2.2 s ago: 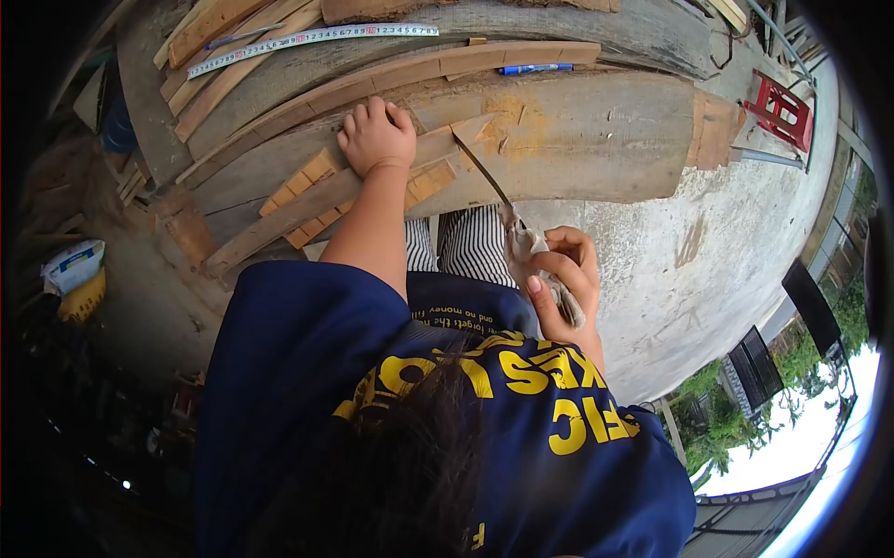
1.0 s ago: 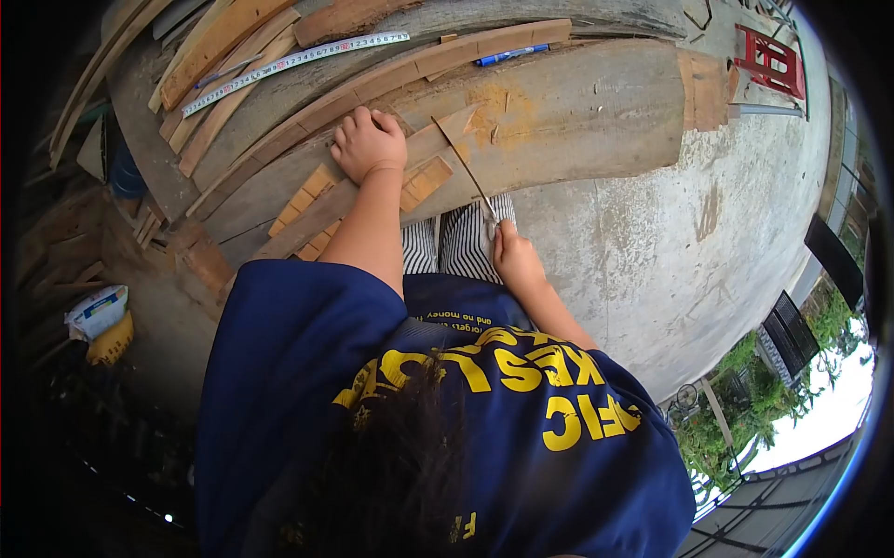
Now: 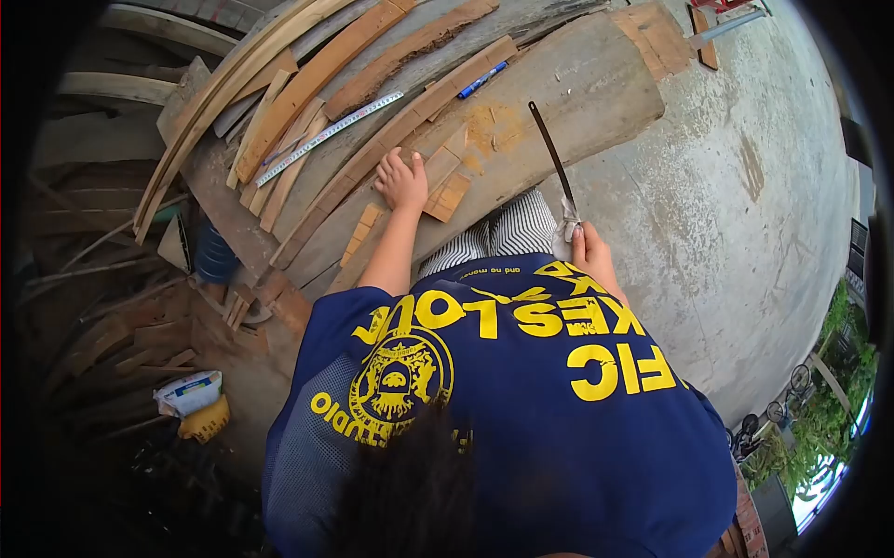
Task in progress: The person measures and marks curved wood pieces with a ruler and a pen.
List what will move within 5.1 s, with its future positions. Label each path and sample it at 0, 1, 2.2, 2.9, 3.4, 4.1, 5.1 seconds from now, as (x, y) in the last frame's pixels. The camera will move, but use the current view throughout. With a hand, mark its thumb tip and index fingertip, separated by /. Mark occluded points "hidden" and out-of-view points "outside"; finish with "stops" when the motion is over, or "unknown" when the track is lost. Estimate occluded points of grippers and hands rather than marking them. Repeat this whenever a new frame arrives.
hacksaw blade with white cloth grip: (562, 174) (539, 166) (500, 186) (479, 171) (458, 157) (457, 152) (477, 167)
left hand: (414, 158)/(395, 155) (404, 227)/(394, 200) (393, 198)/(383, 192) (397, 152)/(390, 155) (401, 153)/(399, 157) stops
right hand: (576, 231)/(577, 238) (564, 217)/(568, 220) (511, 201)/(519, 204) (505, 199)/(516, 202) (485, 185)/(498, 191) (484, 177)/(496, 182) (505, 192)/(515, 197)

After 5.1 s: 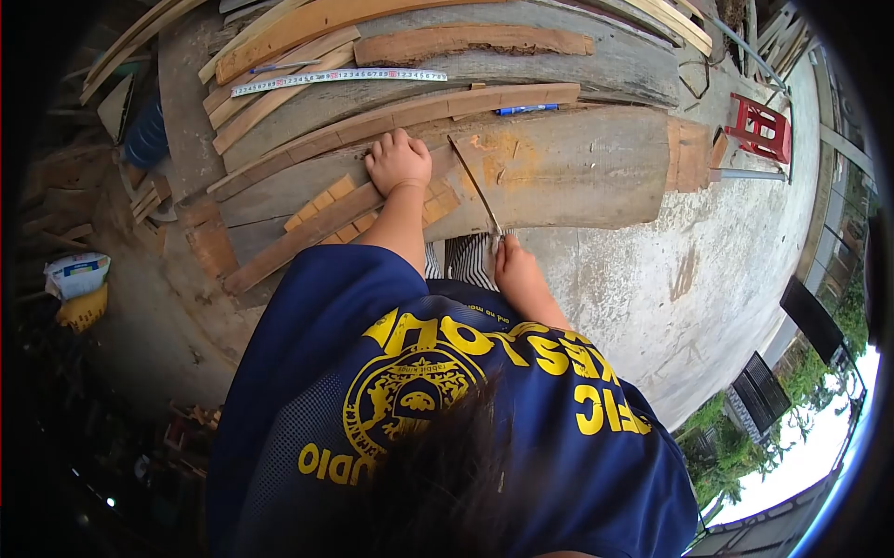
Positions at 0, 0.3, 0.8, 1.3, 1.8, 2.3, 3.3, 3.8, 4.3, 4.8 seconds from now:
hacksaw blade with white cloth grip: (485, 204) (471, 180) (483, 200) (475, 193) (467, 168) (487, 203) (478, 189) (487, 199) (471, 175) (467, 171)
right hand: (500, 245)/(504, 251) (485, 219)/(490, 224) (501, 244)/(504, 250) (490, 236)/(493, 240) (483, 205)/(484, 208) (500, 239)/(501, 244) (496, 227)/(498, 231) (503, 239)/(504, 242) (487, 215)/(489, 218) (479, 210)/(481, 216)

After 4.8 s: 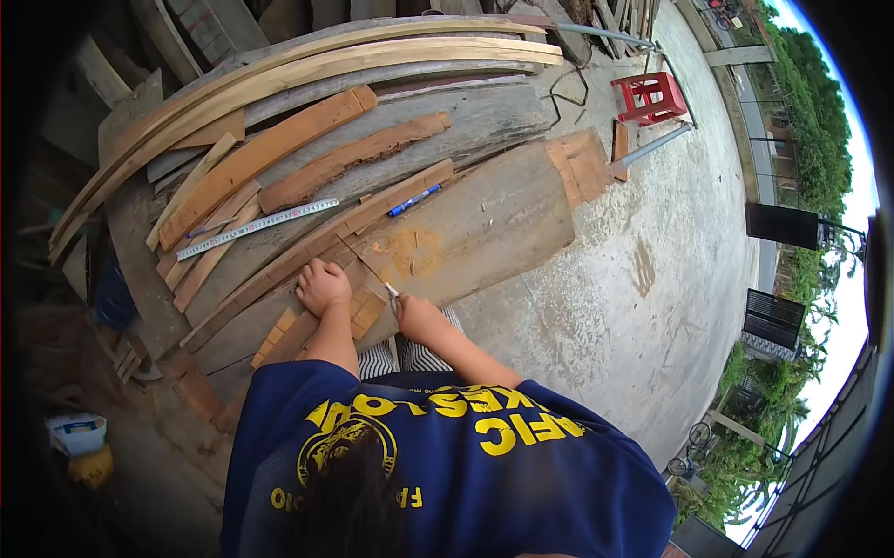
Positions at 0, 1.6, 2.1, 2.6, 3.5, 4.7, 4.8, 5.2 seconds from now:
hacksaw blade with white cloth grip: (377, 275) (391, 290) (394, 294) (375, 273) (379, 277) (410, 298) (405, 303) (400, 298)
right hand: (398, 303)/(404, 307) (412, 319)/(418, 322) (414, 326)/(419, 328) (404, 307)/(409, 310) (405, 310)/(411, 314) (435, 328)/(440, 330) (429, 330)/(434, 331) (419, 325)/(425, 327)

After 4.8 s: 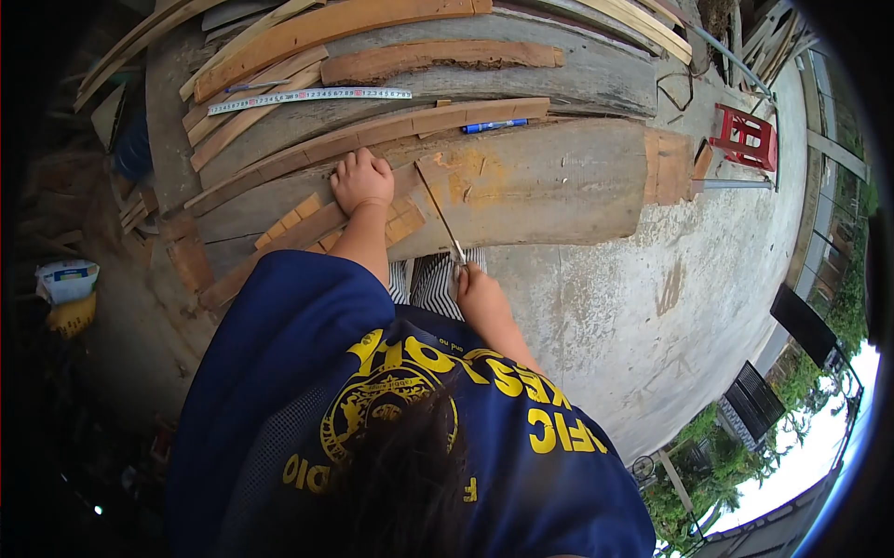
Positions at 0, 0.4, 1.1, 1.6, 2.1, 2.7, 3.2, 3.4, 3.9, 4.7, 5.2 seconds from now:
hacksaw blade with white cloth grip: (448, 230) (445, 223) (454, 222) (442, 214) (428, 188) (444, 216) (431, 187) (444, 217) (437, 203) (487, 215) (434, 82)
right hand: (464, 269)/(467, 271) (455, 260)/(459, 264) (472, 261)/(477, 265) (452, 250)/(456, 256) (443, 231)/(449, 237) (455, 250)/(460, 257) (447, 237)/(450, 241) (453, 254)/(457, 260) (449, 244)/(453, 253) (488, 265)/(490, 271) (443, 119)/(460, 123)

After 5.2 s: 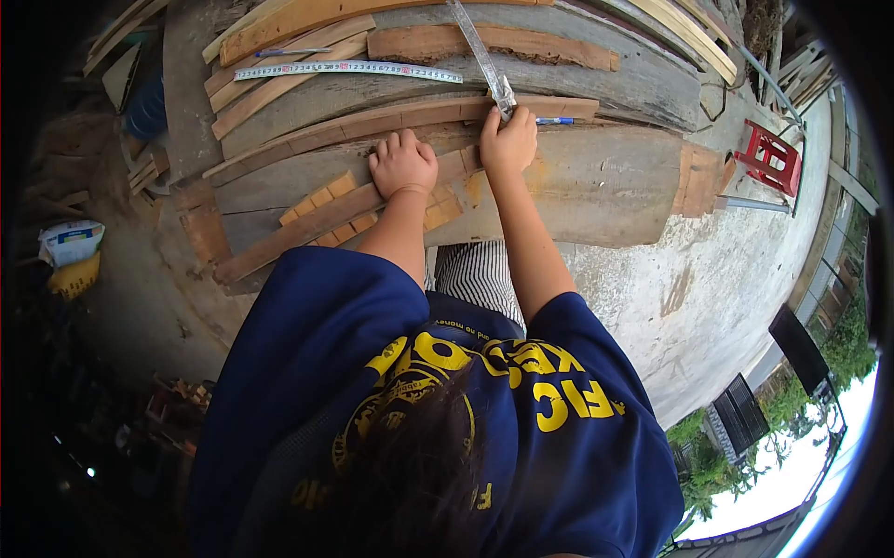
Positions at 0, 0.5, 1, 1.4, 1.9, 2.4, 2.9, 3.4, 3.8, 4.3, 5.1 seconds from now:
hacksaw blade with white cloth grip: (489, 70) (482, 73) (478, 78) (470, 79) (454, 106) (464, 103) (577, 121) (606, 165) (620, 218) (526, 237) (493, 270)
short brown wood strip: (346, 206) (347, 207) (349, 207) (349, 208) (346, 207) (343, 209) (340, 210) (339, 210) (340, 207) (339, 219) (342, 279)
small wood offcut: (472, 158) (471, 158) (470, 159) (469, 159) (477, 159) (472, 167) (523, 163) (535, 198) stops
left hand: (418, 143)/(411, 143) (418, 143)/(411, 144) (419, 143)/(410, 144) (418, 143)/(411, 144) (418, 144)/(411, 144) (418, 144)/(411, 145) (418, 143)/(411, 145) (419, 142)/(411, 143) (419, 141)/(411, 141) (432, 157)/(429, 148) (498, 273)/(515, 282)
right hand: (495, 110)/(511, 117) (487, 109)/(504, 113) (483, 108)/(499, 109) (479, 112)/(493, 110) (481, 136)/(491, 138) (467, 161)/(489, 150) (525, 162)/(538, 160) (562, 191)/(567, 190) (589, 243)/(582, 225) (530, 289)/(544, 271) (514, 323)/(527, 300)

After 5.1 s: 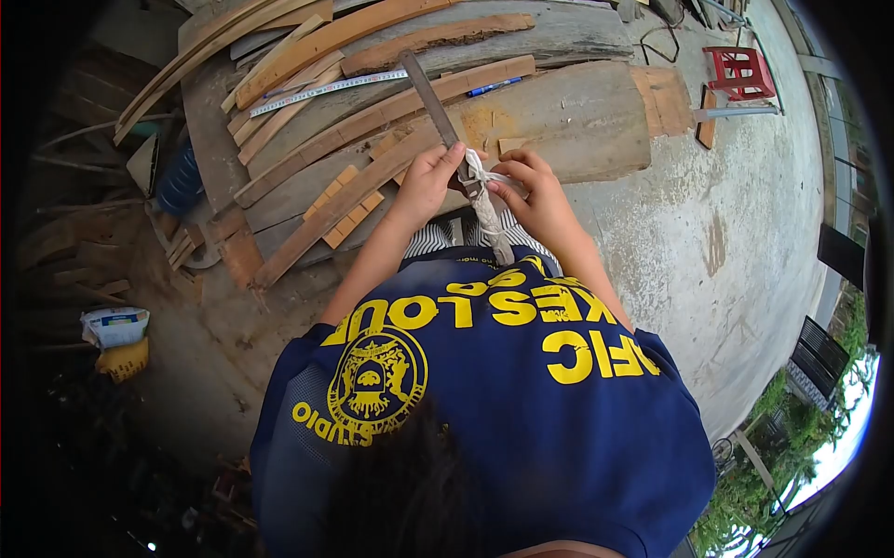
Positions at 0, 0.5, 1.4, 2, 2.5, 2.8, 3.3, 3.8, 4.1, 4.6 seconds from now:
hacksaw blade with white cloth grip: (454, 146) (449, 160) (419, 138) (438, 177) (486, 203) (486, 210) (455, 183) (416, 159) (397, 149) (416, 163)
left hand: (456, 143)/(482, 160) (446, 144)/(462, 162) (415, 131)/(438, 129) (420, 167)/(427, 200) (478, 212)/(477, 195) (486, 214)/(490, 224) (444, 186)/(455, 198) (425, 170)/(427, 161) (404, 155)/(408, 162) (411, 173)/(435, 162)
right hand: (492, 189)/(497, 167) (498, 218)/(502, 209) (506, 200)/(522, 176) (520, 197)/(515, 185) (505, 211)/(509, 200) (509, 207)/(515, 199) (553, 186)/(521, 188) (589, 145)/(578, 189) (540, 211)/(525, 218) (442, 193)/(450, 99)

